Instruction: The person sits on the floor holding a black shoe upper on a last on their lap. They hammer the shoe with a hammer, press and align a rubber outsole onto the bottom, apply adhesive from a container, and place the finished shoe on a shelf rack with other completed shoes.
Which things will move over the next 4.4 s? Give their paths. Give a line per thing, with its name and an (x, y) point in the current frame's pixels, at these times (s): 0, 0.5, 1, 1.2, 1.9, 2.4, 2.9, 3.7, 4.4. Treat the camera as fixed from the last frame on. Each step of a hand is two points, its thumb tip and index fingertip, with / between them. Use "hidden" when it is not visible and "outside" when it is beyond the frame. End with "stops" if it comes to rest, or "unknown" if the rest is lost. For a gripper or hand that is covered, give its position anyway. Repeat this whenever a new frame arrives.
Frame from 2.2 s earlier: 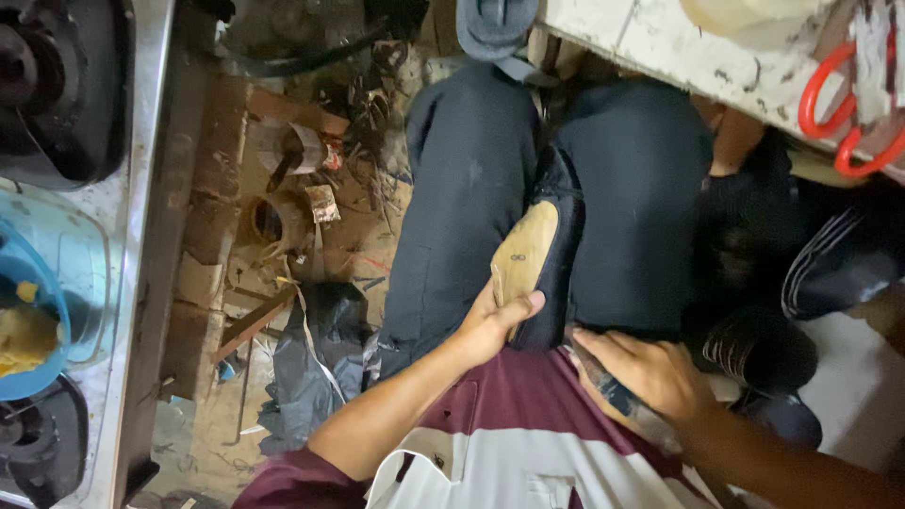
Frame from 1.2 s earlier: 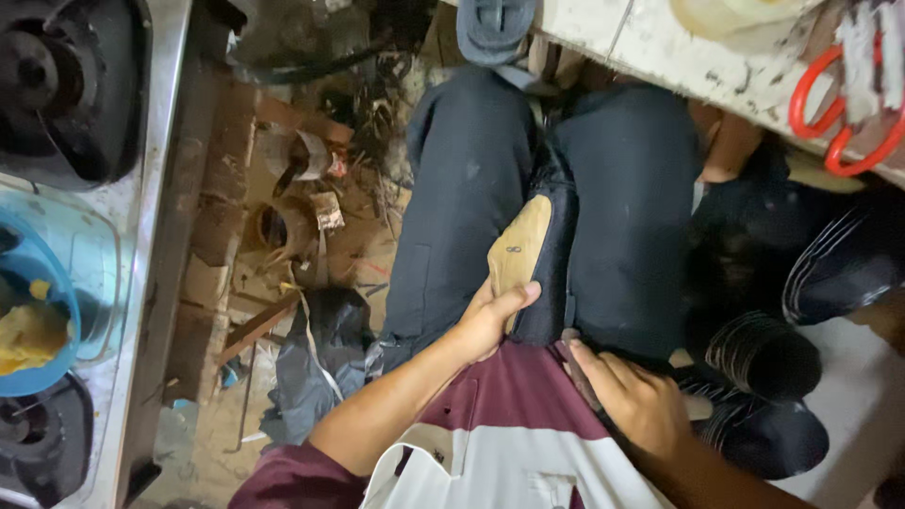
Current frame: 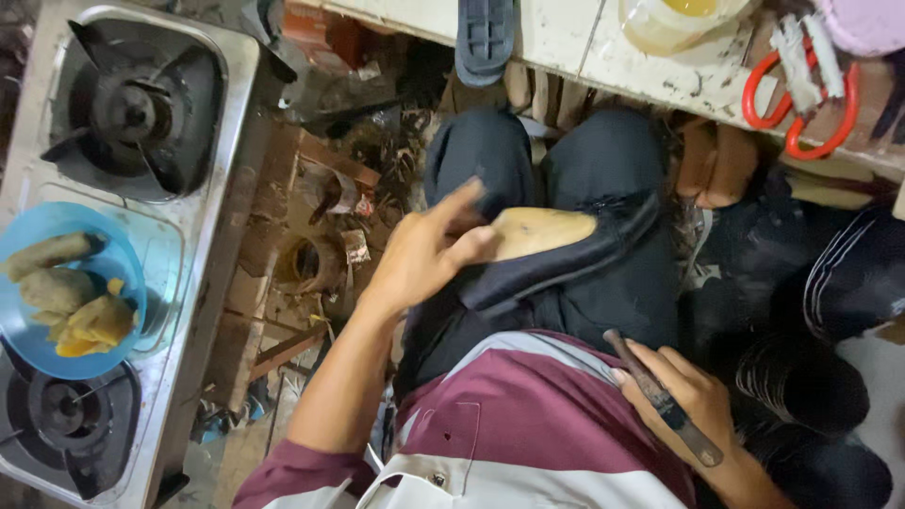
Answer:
black soled shoe on a wooden last: (560, 250) (543, 172) (530, 180) (553, 178) (548, 181) (570, 181) (567, 184) (559, 181) (548, 168)
hammer with white wrapped handle: (665, 403) (641, 288) (586, 202) (806, 447) (608, 236) (687, 264) (662, 243) (619, 218) (580, 237)
left hand: (490, 270)/(485, 210) (467, 190)/(463, 156) (480, 185)/(478, 154) (482, 184)/(480, 157) (493, 196)/(490, 151) (531, 223)/(547, 122) (519, 196)/(546, 119) (511, 216)/(540, 129) (496, 213)/(470, 138)
right hand: (618, 376)/(631, 344) (619, 309)/(617, 266) (589, 247)/(600, 211) (690, 352)/(694, 313) (591, 262)/(611, 238) (638, 291)/(647, 262) (645, 288)/(661, 274) (601, 256)/(616, 230) (581, 280)/(596, 265)

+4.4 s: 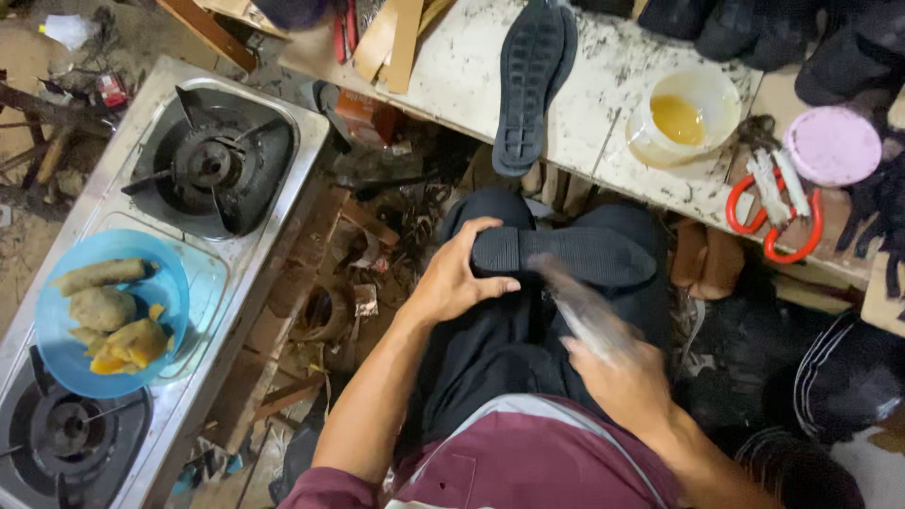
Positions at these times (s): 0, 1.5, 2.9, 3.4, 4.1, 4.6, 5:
black soled shoe on a wooden last: (563, 256) (554, 341) (558, 332) (568, 364) (551, 341) (615, 339) (606, 328)
hammer with white wrapped handle: (591, 318) (680, 370) (829, 181) (822, 202) stops
left hand: (514, 290)/(497, 223) (557, 267)/(565, 260) (525, 239)/(545, 243) (548, 271)/(560, 275) (482, 248)/(509, 249) (499, 255)/(528, 247) (504, 255)/(516, 242)
right hand: (589, 357)/(602, 345) (642, 344)/(643, 314) (812, 192)/(834, 162) (590, 290)/(586, 277) (615, 429)/(608, 348) (680, 402)/(701, 356) (665, 412)/(677, 358)

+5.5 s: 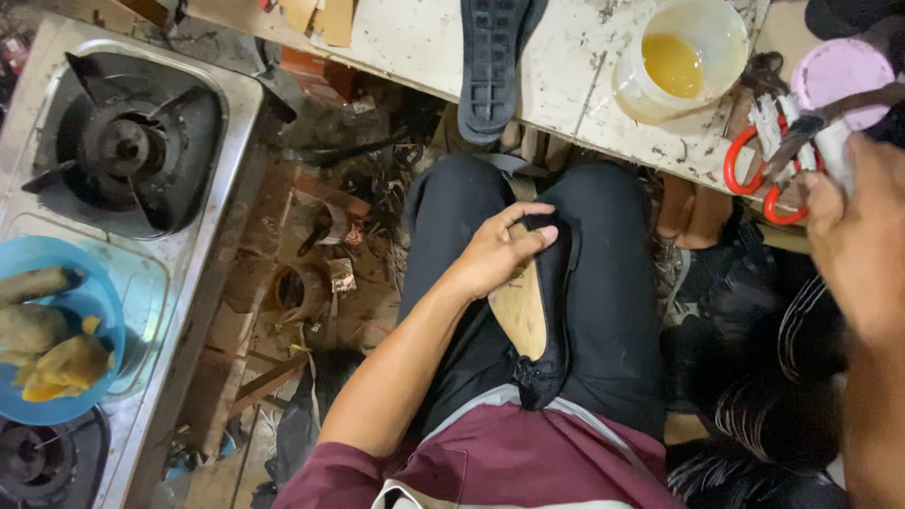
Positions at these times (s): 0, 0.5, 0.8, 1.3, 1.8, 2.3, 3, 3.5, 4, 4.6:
black soled shoe on a wooden last: (533, 308) (535, 313) (536, 314) (541, 308) (538, 313) (514, 297) (578, 300) (536, 300) (543, 299) (568, 238)
hammer with white wrapped handle: (831, 146) (684, 325) (649, 340) (627, 368) (658, 342) (844, 172) (844, 183) stops
left hand: (552, 235)/(553, 215) (556, 241)/(557, 228) (559, 242)/(558, 229) (568, 247)/(563, 228) (562, 246)/(563, 229) (494, 216)/(508, 200) (490, 293)/(491, 239) (521, 316)/(537, 274) (530, 318)/(541, 267) (545, 346)/(527, 239)
right hand: (814, 182)/(848, 149) (645, 318)/(653, 268) (608, 328)/(606, 281) (623, 346)/(587, 282) (608, 327)/(606, 283) (825, 188)/(859, 152) (637, 324)/(671, 271) (591, 306)/(592, 254) (588, 322)/(593, 256) (528, 356)/(581, 304)

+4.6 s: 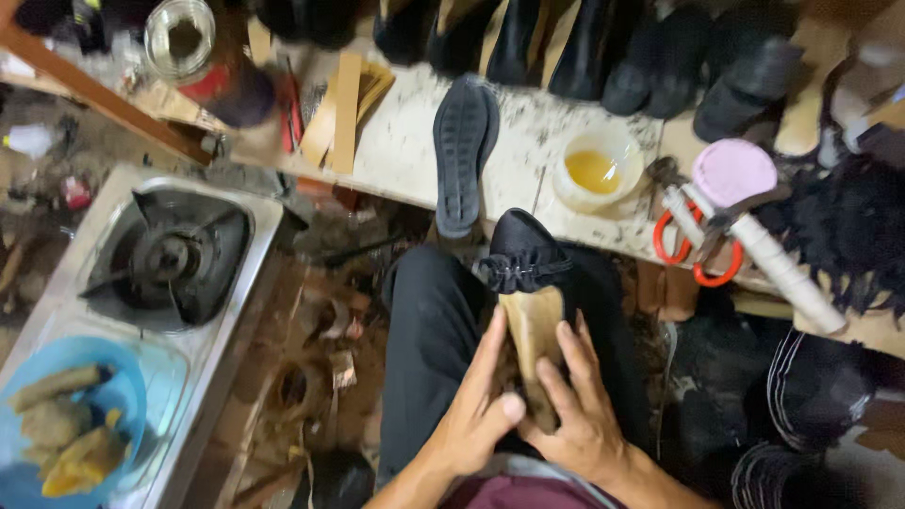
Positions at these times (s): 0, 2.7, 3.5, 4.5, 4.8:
black soled shoe on a wooden last: (532, 308) outside hidden hidden hidden
unsoled black shoe on a wooden last: hidden outside (519, 323) (512, 386) (486, 375)
left hand: (516, 398)/(497, 311) outside (511, 401)/(472, 340) (514, 377)/(500, 337) (477, 337)/(469, 318)
right hand: (511, 418)/(543, 359) (530, 358)/(519, 338) (522, 316)/(527, 275) (521, 342)/(511, 319) (473, 254)/(478, 217)

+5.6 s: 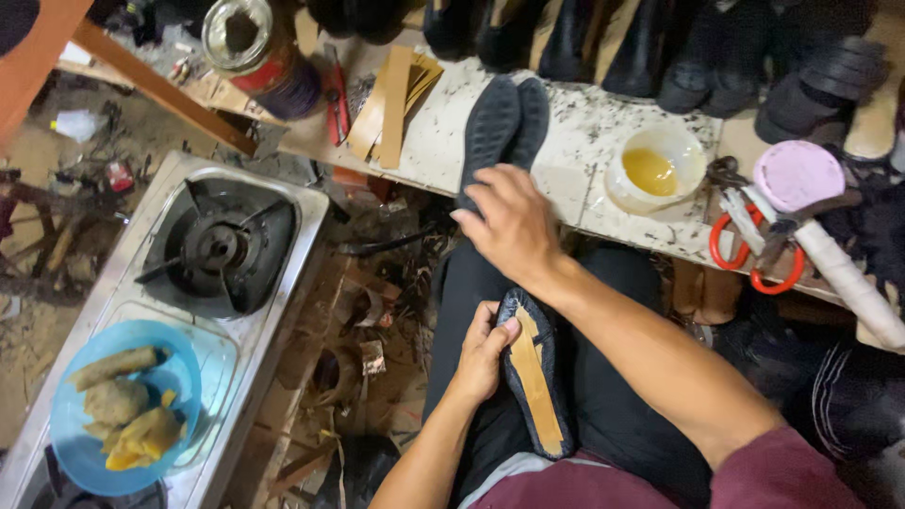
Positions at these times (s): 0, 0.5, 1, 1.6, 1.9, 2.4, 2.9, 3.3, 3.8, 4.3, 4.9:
black rubber outsole: (488, 139) (470, 151) (470, 151) (470, 151) (470, 151) (470, 151) (470, 151) (470, 151) (495, 144) (454, 129) (451, 139)
black rubber outsole: (529, 130) (529, 130) (529, 130) (529, 130) (529, 130) (531, 151) (638, 214) (629, 393) (624, 401) (589, 387) hidden
unsoled black shoe on a wooden last: (534, 373) (529, 373) (522, 365) (527, 330) (485, 345) (453, 339) (475, 272) (531, 188) (535, 170) stops
left hand: (514, 319)/(515, 313) (508, 318)/(509, 312) (492, 307)/(499, 299) (464, 295)/(485, 261) (477, 344)/(507, 313) (453, 342)/(450, 305) (481, 275)/(467, 240) (543, 202)/(502, 163) (486, 167)/(467, 138) (470, 114)/(468, 100) (412, 27)/outside
right hand: (457, 213)/(469, 185) (484, 219)/(465, 192) (546, 281)/(544, 263) (579, 349)/(554, 336) (531, 359)/(527, 346) (502, 238)/(502, 196) (722, 236)/(738, 211) (703, 414)/(690, 397) (673, 426)/(673, 409) (602, 421)/(609, 398) (584, 370)/(588, 346)

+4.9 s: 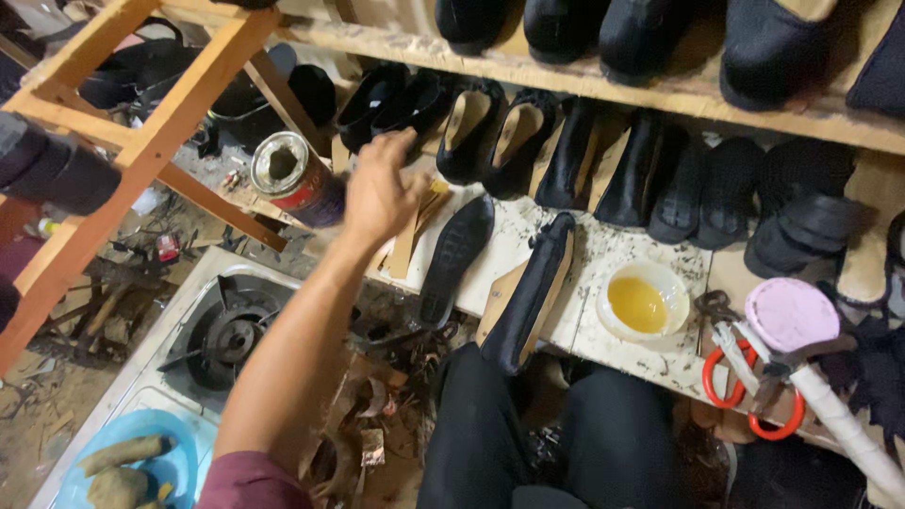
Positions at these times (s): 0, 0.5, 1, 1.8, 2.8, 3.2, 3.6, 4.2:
unsoled black shoe on a wooden last: hidden outside outside (578, 493) (535, 423) (532, 431) (523, 492) (552, 501)
left hand: (426, 170)/(407, 127) outside (303, 71)/outside (538, 498)/(524, 428) (523, 402)/(533, 385) (517, 407)/(528, 385) (495, 412)/(518, 413) (500, 424)/(513, 424)

